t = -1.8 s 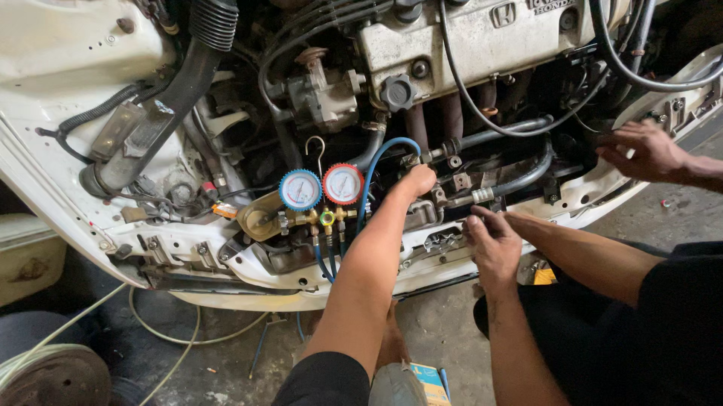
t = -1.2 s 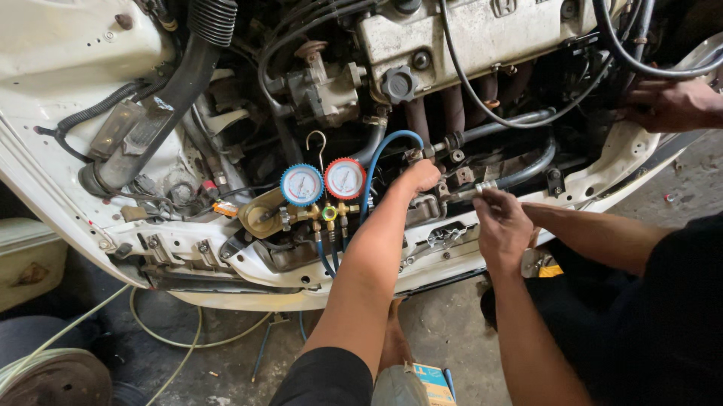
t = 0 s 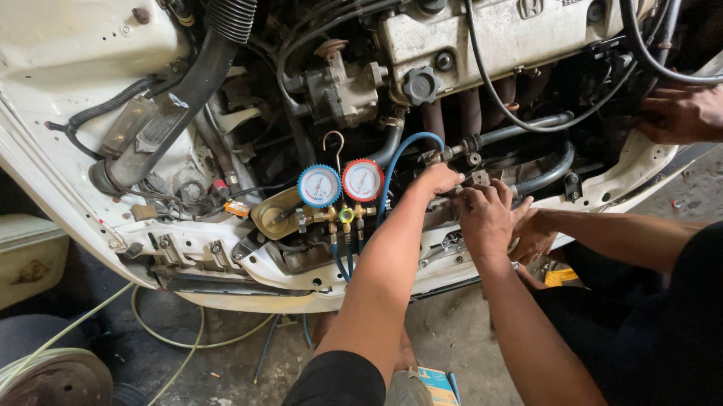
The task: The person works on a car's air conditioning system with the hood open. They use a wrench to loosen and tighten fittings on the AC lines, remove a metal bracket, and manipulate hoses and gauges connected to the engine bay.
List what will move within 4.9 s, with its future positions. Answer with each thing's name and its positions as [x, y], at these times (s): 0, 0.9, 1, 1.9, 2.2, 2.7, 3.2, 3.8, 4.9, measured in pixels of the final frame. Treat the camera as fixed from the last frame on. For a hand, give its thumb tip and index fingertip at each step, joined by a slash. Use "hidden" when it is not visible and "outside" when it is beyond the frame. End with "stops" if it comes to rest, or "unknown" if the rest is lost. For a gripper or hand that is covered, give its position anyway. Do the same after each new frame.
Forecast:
left hand: [473, 175]/[456, 176] [472, 178]/[458, 180] [474, 175]/[460, 173] [472, 176]/[465, 170] [470, 173]/[470, 169] [467, 174]/[464, 174] [465, 173]/[461, 171] [468, 175]/[465, 172] [472, 168]/[470, 166]
right hand: [458, 200]/[466, 192] [462, 199]/[464, 191] [462, 201]/[466, 193] [464, 195]/[466, 187] [464, 187]/[474, 191] [464, 186]/[472, 187] [460, 191]/[473, 183] [458, 188]/[464, 184] [461, 187]/[463, 178]

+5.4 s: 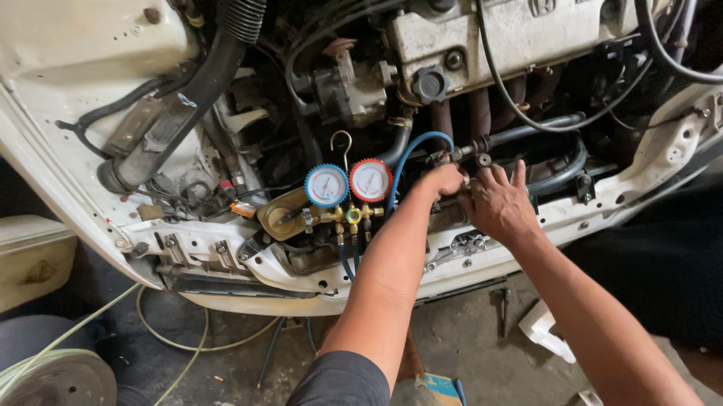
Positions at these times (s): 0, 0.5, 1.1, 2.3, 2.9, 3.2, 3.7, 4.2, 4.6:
left hand: [471, 179]/[469, 176] [474, 179]/[472, 178] [472, 179]/[467, 186] [472, 179]/[468, 185] [470, 180]/[466, 188] [468, 180]/[464, 186] [465, 181]/[462, 184] [470, 180]/[470, 186] [466, 180]/[465, 189]

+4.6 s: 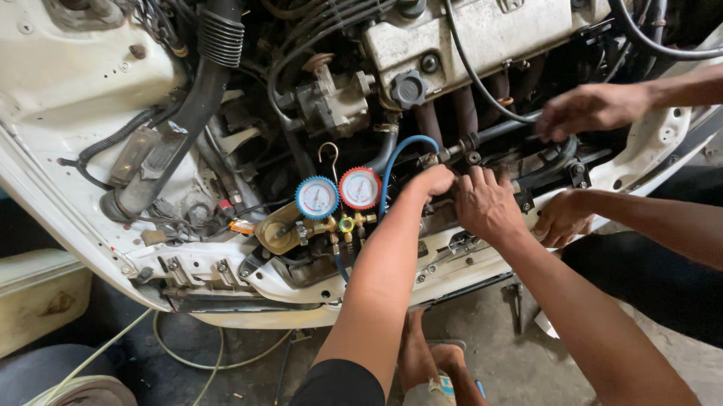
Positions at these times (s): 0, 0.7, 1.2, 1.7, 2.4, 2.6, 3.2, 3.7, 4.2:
left hand: [463, 178]/[463, 187] [470, 179]/[475, 185] [467, 182]/[468, 187] [468, 181]/[467, 186] [470, 178]/[469, 184] [471, 178]/[466, 185] [465, 182]/[464, 189] [464, 180]/[465, 186] [456, 179]/[464, 171]

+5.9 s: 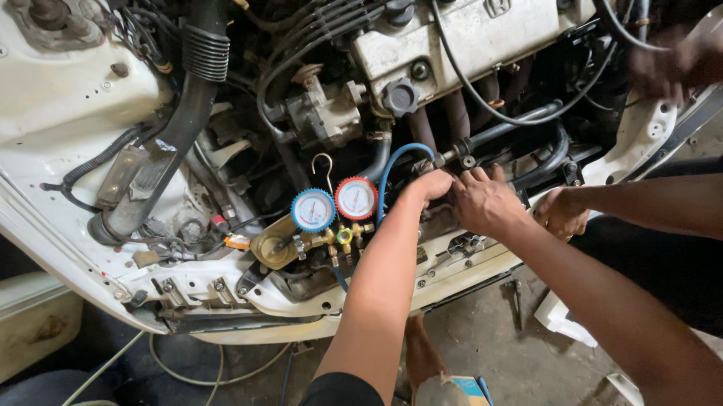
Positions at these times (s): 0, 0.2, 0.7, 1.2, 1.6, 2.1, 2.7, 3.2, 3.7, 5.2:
metal T-handle socket wrench: hidden hidden hidden hidden [619, 231] [542, 241] [543, 231] [546, 234] [545, 240] [543, 221]
left hand: [459, 177]/[467, 182] [467, 182]/[470, 188] [474, 193]/[477, 196] [474, 192]/[475, 197] [474, 186]/[470, 192] [472, 185]/[467, 187] [471, 186]/[464, 185] [469, 186]/[463, 186] [482, 196]/[471, 192] [482, 190]/[460, 167]

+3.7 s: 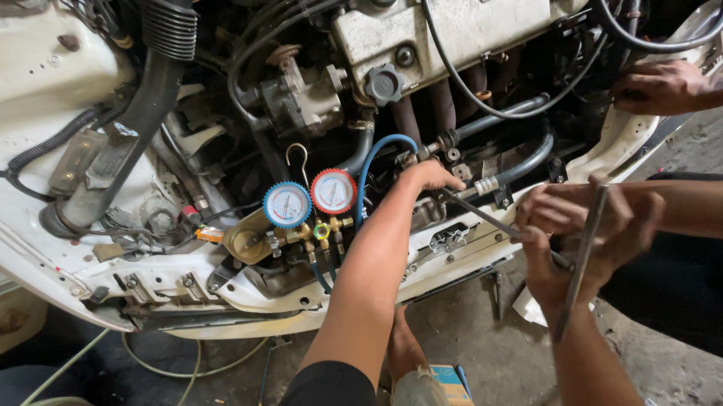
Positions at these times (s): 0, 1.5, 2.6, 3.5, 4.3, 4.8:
metal T-handle socket wrench: [526, 239] [525, 219] [523, 216] [512, 216] [507, 222] [517, 199]
left hand: [466, 189]/[456, 184] [466, 183]/[445, 159] stops
right hand: [529, 224]/[633, 199] [574, 250]/[557, 209] [570, 244]/[576, 197] [549, 231]/[534, 203] [517, 254]/[514, 218] [547, 232]/[538, 180]

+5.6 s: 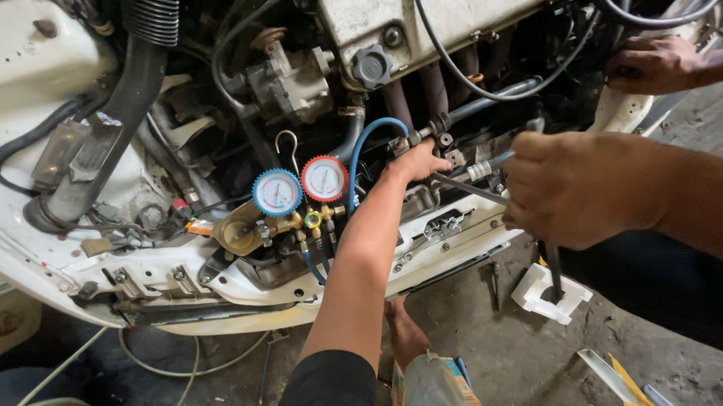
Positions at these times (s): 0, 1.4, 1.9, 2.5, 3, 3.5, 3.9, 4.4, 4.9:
metal T-handle socket wrench: [507, 203] [505, 195] [469, 181] [489, 193] [489, 195] [498, 191] [503, 190] [514, 194] [529, 387]
left hand: [454, 166]/[446, 146] [457, 165]/[440, 144] [450, 166]/[432, 147] [458, 166]/[438, 143] [453, 167]/[437, 142] [449, 170]/[443, 157] [450, 169]/[443, 155] [455, 164]/[444, 140] [433, 161]/[424, 142]
right hand: [529, 205]/[549, 189] [538, 227]/[509, 201] [527, 215]/[491, 207] [541, 211]/[531, 196] [525, 224]/[537, 196] [522, 206]/[550, 201] [519, 210]/[528, 203] [560, 245]/[570, 234] [568, 390]/[574, 392]

